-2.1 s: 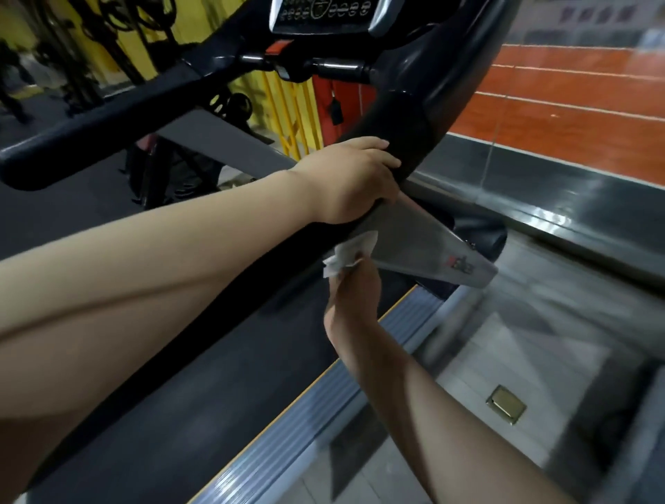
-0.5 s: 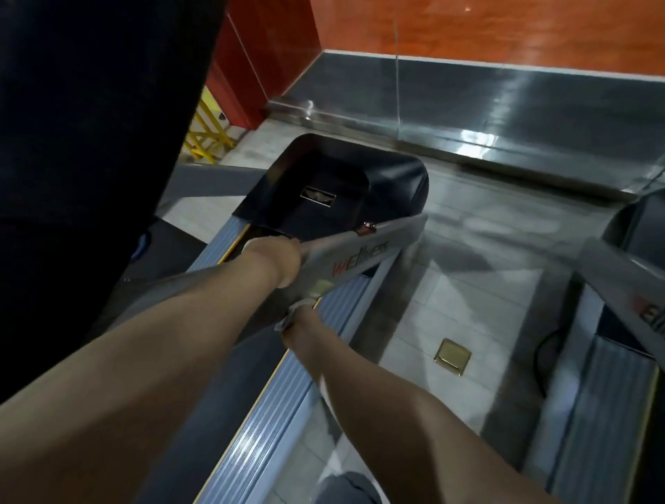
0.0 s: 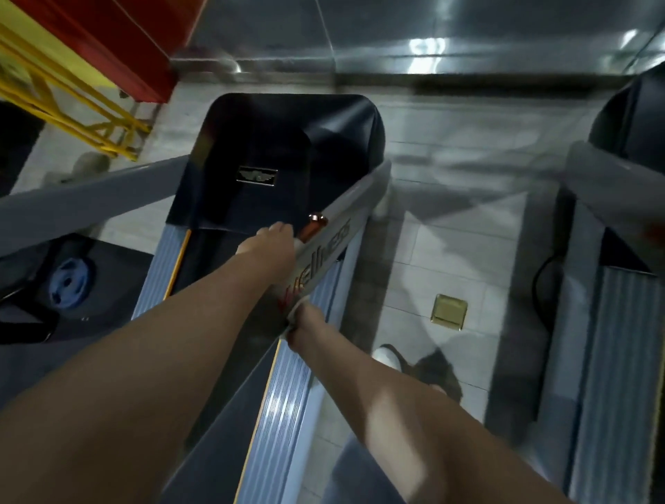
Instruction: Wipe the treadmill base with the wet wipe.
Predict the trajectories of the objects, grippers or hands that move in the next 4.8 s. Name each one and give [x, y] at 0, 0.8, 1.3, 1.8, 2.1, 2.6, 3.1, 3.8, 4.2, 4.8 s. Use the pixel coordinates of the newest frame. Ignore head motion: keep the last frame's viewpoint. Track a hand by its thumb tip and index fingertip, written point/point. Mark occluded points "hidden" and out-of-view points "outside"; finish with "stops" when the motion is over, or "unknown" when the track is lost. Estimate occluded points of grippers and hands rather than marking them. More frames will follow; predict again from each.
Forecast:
white wet wipe: [295, 313] [337, 255] [357, 231] [368, 217] [374, 207] [381, 196] [387, 184] [372, 187] [367, 191] [375, 169]
left hand: [288, 249]/[286, 237] [345, 197]/[341, 186] [366, 183]/[362, 177] [373, 185]/[371, 174] [379, 169]/[377, 168] [382, 162]/[374, 168] [382, 163]/[376, 167] [384, 152]/[387, 157] [359, 173]/[364, 174] [339, 200]/[348, 198]
right hand: [301, 295]/[290, 293] [336, 254]/[324, 257] [355, 226]/[344, 231] [367, 214]/[357, 219] [373, 203]/[363, 208] [380, 193]/[371, 197] [386, 183]/[380, 185] [374, 187]/[374, 185] [365, 190]/[363, 190] [380, 167]/[374, 164]

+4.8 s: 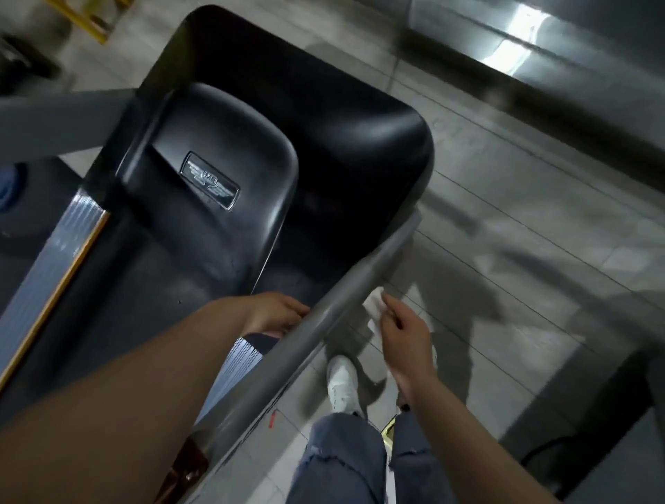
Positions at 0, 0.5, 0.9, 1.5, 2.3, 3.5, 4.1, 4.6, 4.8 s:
white wet wipe: [375, 307] [302, 275] [278, 295] [265, 336] [264, 342] [259, 333] [250, 328] [296, 319] [285, 306]
left hand: [297, 327]/[316, 322] [231, 305]/[239, 301] [224, 321]/[232, 310] [233, 352]/[223, 347] [226, 354]/[216, 346] stops
right hand: [385, 313]/[379, 293] [320, 275]/[299, 268] [284, 282]/[275, 293] [266, 325]/[262, 332] [289, 339]/[266, 339] [264, 321]/[245, 318] [273, 327]/[245, 325] [309, 298]/[292, 316] [301, 296]/[282, 303]

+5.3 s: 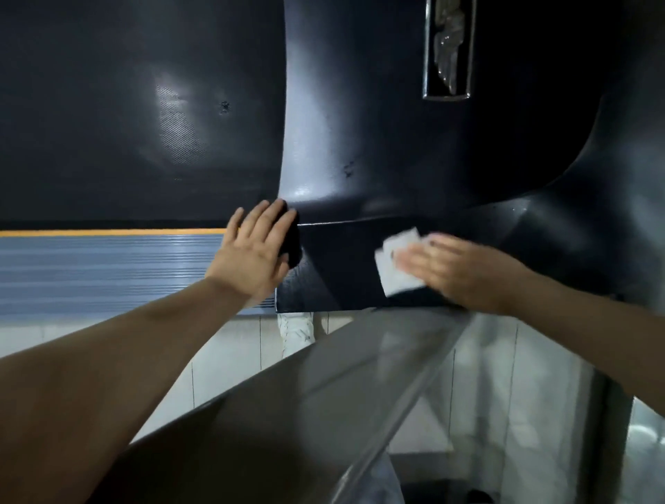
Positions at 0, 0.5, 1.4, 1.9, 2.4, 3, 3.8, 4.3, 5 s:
white wet wipe: [400, 263] [458, 225] [529, 225] [552, 283] [554, 202] [594, 244] [637, 260] [646, 257] [592, 151]
left hand: [282, 257]/[286, 213] [360, 249]/[398, 218] [408, 246]/[433, 209] [581, 143]/[605, 103] [578, 137]/[602, 101] [572, 138]/[604, 104] [524, 107]/[541, 51] stops
right hand: [441, 271]/[402, 251] [469, 262]/[474, 222] [497, 251]/[539, 230] [521, 279]/[551, 292] [518, 222]/[570, 209] [588, 256]/[590, 250] [621, 240]/[639, 266] [637, 241]/[644, 261] [569, 183]/[611, 145]

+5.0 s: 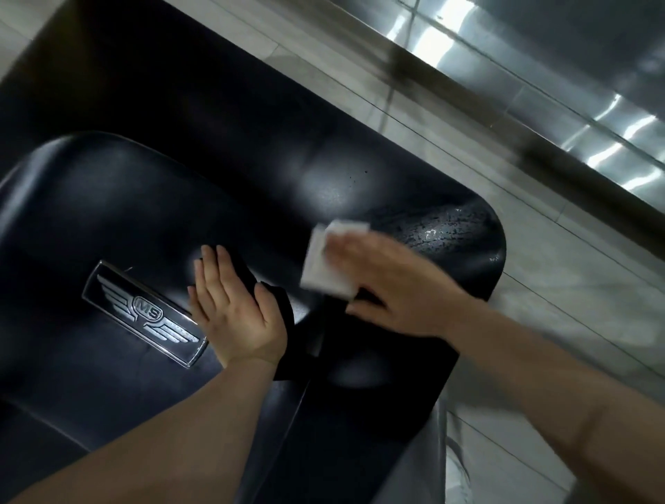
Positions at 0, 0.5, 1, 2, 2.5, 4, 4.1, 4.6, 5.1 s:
white wet wipe: [330, 257] [393, 165] [349, 148] [264, 186] [335, 186] [392, 158] [376, 156] [344, 111] [348, 119]
left hand: [256, 287]/[214, 249] [255, 287]/[214, 251] [256, 286]/[216, 250] [257, 286]/[217, 248] [255, 289]/[216, 250] [401, 192]/[369, 171] [402, 192]/[370, 172] [411, 187]/[378, 154] [412, 187]/[381, 150]
right hand: [346, 296]/[337, 235] [384, 195]/[404, 155] [340, 173]/[365, 133] [289, 230]/[271, 172] [351, 226]/[347, 173] [400, 136]/[385, 115] [379, 139]/[363, 124] [347, 109]/[335, 128] [344, 121]/[329, 128]

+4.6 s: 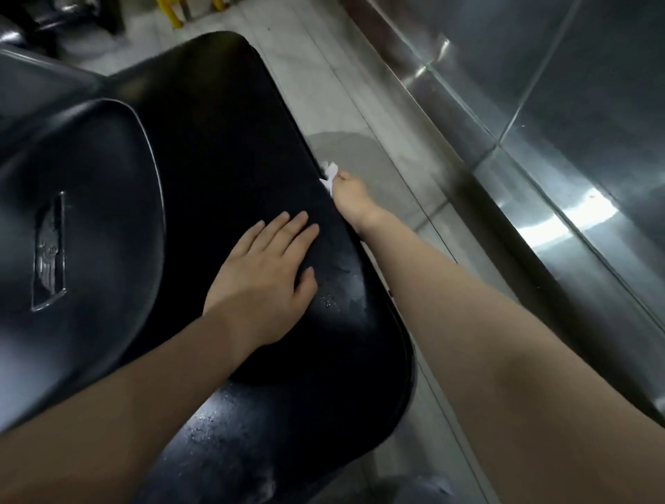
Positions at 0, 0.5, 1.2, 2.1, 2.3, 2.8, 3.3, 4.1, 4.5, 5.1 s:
white wet wipe: [329, 178] [336, 188] hidden [416, 349] [420, 382] [424, 398] [386, 448] outside [327, 477] hidden
left hand: [310, 266]/[311, 222] [311, 266]/[314, 218] [314, 268]/[315, 221] [324, 285]/[337, 254] [335, 299]/[344, 271] [363, 354]/[380, 305] [364, 356]/[380, 306] [358, 360]/[376, 310] [338, 388]/[358, 343] [313, 413]/[340, 368]
right hand: [329, 176]/[319, 190] [326, 186]/[318, 189] [362, 260]/[357, 259] [414, 371]/[412, 338] [411, 404]/[417, 364] [418, 393]/[425, 392] [383, 448]/[382, 439] outside/[284, 496] [349, 484]/[329, 465] [381, 449]/[386, 437]

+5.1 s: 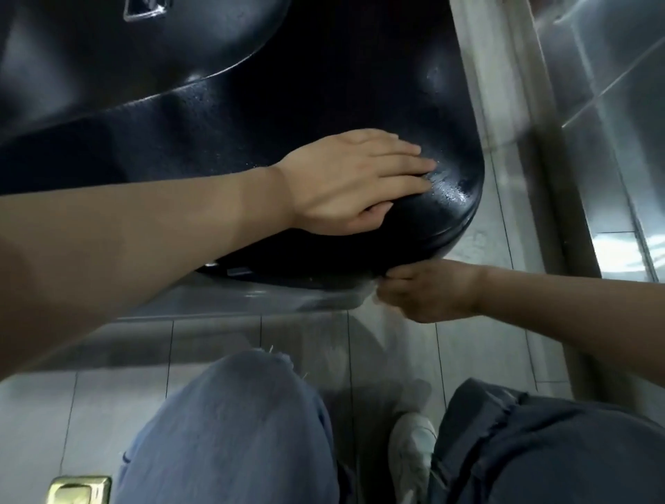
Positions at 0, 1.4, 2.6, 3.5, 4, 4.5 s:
left hand: [389, 197]/[423, 174] outside unknown
right hand: [403, 288]/[407, 284] outside unknown

